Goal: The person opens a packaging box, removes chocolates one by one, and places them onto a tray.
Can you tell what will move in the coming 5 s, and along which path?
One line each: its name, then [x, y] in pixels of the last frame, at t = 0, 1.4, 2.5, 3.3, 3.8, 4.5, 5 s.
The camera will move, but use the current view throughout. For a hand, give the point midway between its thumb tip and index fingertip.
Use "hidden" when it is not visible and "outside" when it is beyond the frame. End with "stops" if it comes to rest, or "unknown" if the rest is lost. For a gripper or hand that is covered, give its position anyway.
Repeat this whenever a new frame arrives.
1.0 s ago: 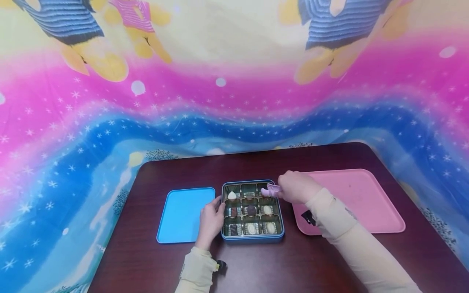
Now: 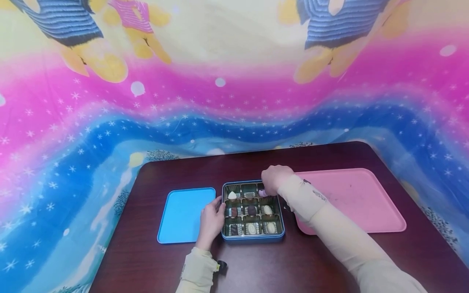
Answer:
pink tongs: [263, 193] [265, 193] [286, 177] [316, 186] [314, 195] [313, 196] [309, 172]
brown rectangular chocolate: hidden hidden [276, 173] [305, 183] [308, 193] stops
right hand: [268, 194] [268, 193] [300, 182] [327, 190] [326, 197] [324, 196] [319, 177]

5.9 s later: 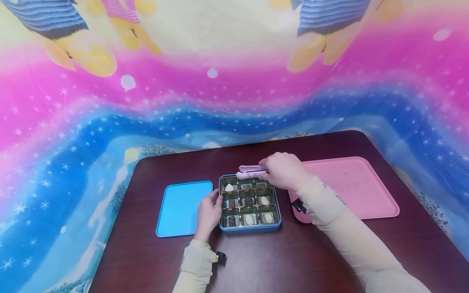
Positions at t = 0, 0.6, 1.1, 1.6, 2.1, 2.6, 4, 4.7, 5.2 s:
pink tongs: [252, 172] [237, 183] [234, 185] [231, 186] hidden hidden [263, 163] [303, 154] [312, 156]
white heart-shaped chocolate: [229, 188] hidden hidden hidden hidden [226, 189] [252, 165] [289, 155] [299, 155]
right hand: [262, 174] [251, 183] [245, 182] [234, 185] [231, 188] [232, 188] [275, 166] [313, 158] [323, 158]

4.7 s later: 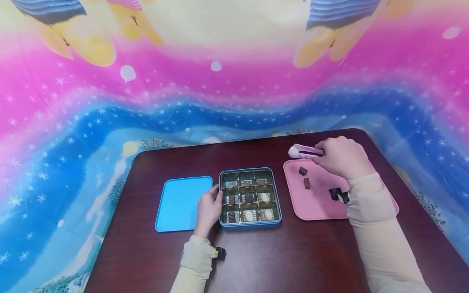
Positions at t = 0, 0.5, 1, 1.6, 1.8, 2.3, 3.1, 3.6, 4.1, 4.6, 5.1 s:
pink tongs: [306, 152] [315, 153] [327, 162] [325, 170] [325, 170] [327, 168] [292, 149] [269, 156] [257, 177] [255, 192] [249, 196]
white heart-shaped chocolate: [292, 152] [303, 153] [315, 162] [315, 170] stops
right hand: [317, 156] [327, 156] [336, 166] [335, 175] [336, 175] [337, 170] [306, 154] [280, 158] [269, 179] [269, 195] [261, 194]

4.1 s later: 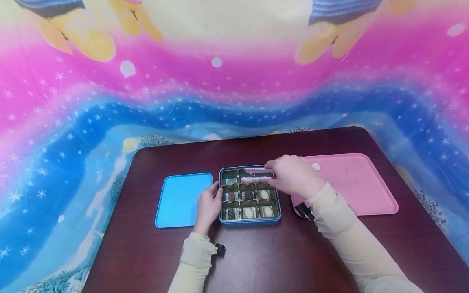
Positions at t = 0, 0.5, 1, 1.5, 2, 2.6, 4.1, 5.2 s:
pink tongs: [257, 175] [255, 190] [249, 194] hidden hidden hidden hidden [258, 173]
dark rounded chocolate: [248, 195] hidden hidden hidden hidden hidden hidden [247, 173]
right hand: [269, 177] [269, 193] [261, 192] [252, 194] [247, 193] [247, 192] [249, 192] [275, 179]

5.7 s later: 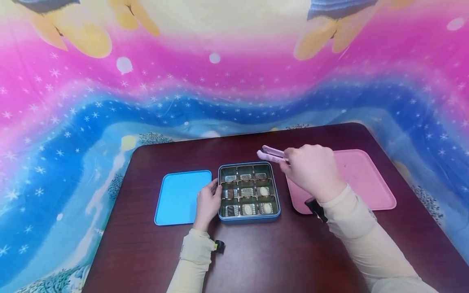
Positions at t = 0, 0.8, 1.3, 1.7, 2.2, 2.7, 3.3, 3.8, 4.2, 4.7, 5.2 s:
pink tongs: [273, 155] [325, 153] [324, 170] [323, 173] [322, 174] [323, 159] [279, 155] [247, 174] [237, 189] [233, 192] [228, 192]
dark rounded chocolate: [262, 152] [315, 151] [318, 171] [318, 175] [320, 178] stops
right hand: [290, 162] [341, 160] [340, 173] [338, 174] [337, 176] [337, 169] [293, 159] [259, 178] [249, 187] [239, 191] [233, 192]

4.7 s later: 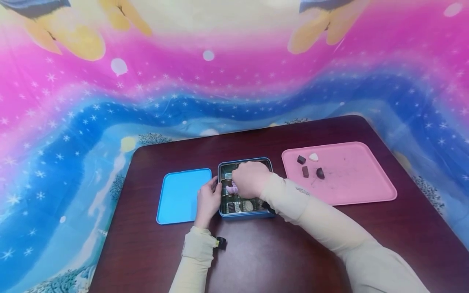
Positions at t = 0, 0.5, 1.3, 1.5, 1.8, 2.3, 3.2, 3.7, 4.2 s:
pink tongs: [232, 189] [227, 189] [227, 189] [227, 188] [226, 188] [236, 182] [279, 161] [308, 164] [320, 181]
reddish-brown chocolate: hidden hidden hidden hidden [224, 183] [227, 184] [263, 162] [291, 166] [304, 181]
right hand: [238, 188] [232, 190] [227, 186] [227, 186] [232, 189] [252, 185] [293, 166] [322, 174] [332, 188]

